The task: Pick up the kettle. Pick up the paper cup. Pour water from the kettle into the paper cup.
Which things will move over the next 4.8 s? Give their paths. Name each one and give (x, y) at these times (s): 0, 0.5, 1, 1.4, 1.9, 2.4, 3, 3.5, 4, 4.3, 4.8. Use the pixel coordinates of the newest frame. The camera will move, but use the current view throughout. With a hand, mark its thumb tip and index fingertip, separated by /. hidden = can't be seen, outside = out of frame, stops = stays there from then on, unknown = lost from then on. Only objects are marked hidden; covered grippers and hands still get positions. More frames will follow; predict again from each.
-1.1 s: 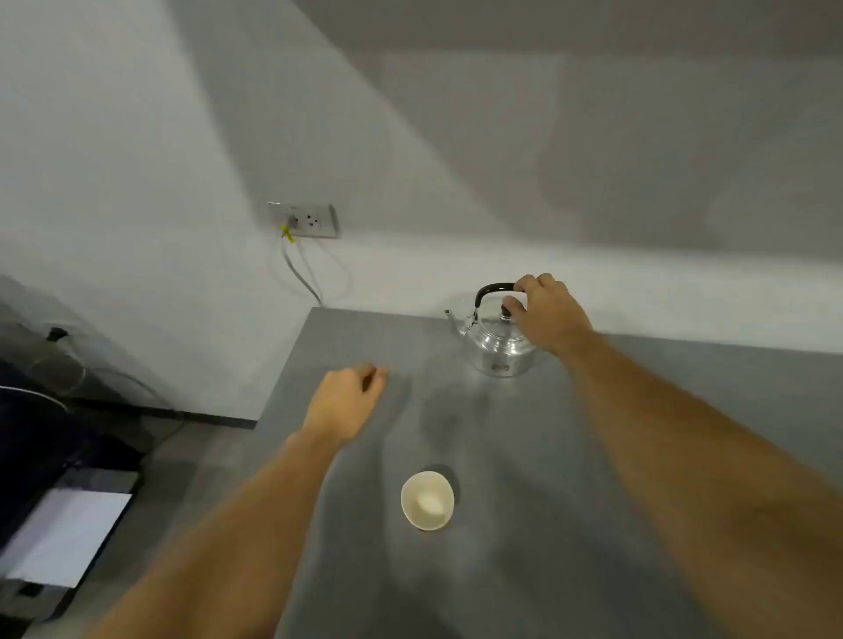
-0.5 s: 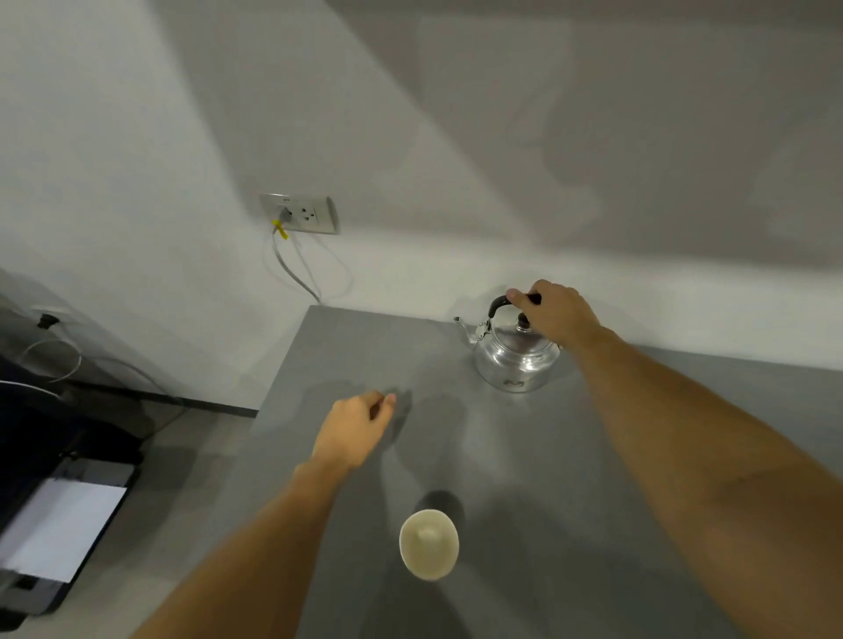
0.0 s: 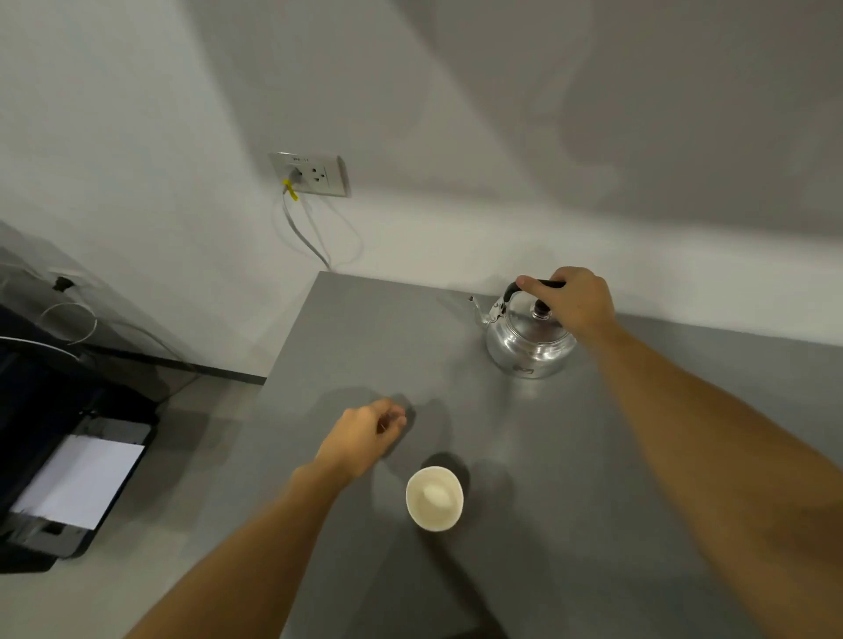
silver kettle with black handle: (529, 337) (549, 413) (544, 491) (547, 504) (550, 505) (553, 491) (560, 484) stops
left hand: (401, 418)/(398, 419) (405, 511)/(415, 466) (449, 543)/(447, 478) (451, 533)/(441, 474) stops
right hand: (520, 275)/(548, 301) (541, 352)/(583, 377) (515, 441)/(568, 453) (498, 468)/(564, 480) (478, 483)/(545, 491) (456, 477)/(505, 465) (451, 474)/(497, 458) (449, 474)/(497, 458) (450, 476)/(503, 469) stops

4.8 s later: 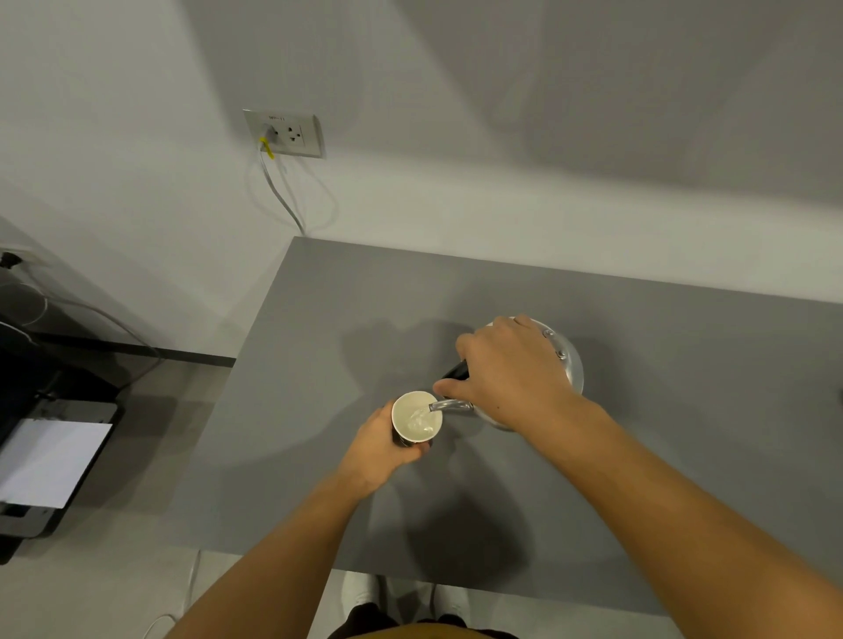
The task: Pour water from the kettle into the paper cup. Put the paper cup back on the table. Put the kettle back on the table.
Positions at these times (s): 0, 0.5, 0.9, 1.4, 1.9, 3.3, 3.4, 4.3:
silver kettle with black handle: (526, 375) (526, 374) (525, 374) (525, 375) (525, 378) (542, 348) (540, 326) (519, 258)
left hand: (430, 448)/(420, 405) (430, 447)/(419, 405) (431, 448)/(418, 404) (431, 447)/(419, 404) (430, 446)/(418, 405) (406, 332)/(411, 339) (409, 315)/(412, 325) (422, 255)/(421, 273)
right hand: (430, 372)/(475, 363) (430, 372)/(475, 363) (427, 373)/(473, 363) (427, 373)/(473, 364) (432, 372)/(475, 364) (513, 290)/(561, 309) (517, 267)/(555, 290) (514, 205)/(538, 228)

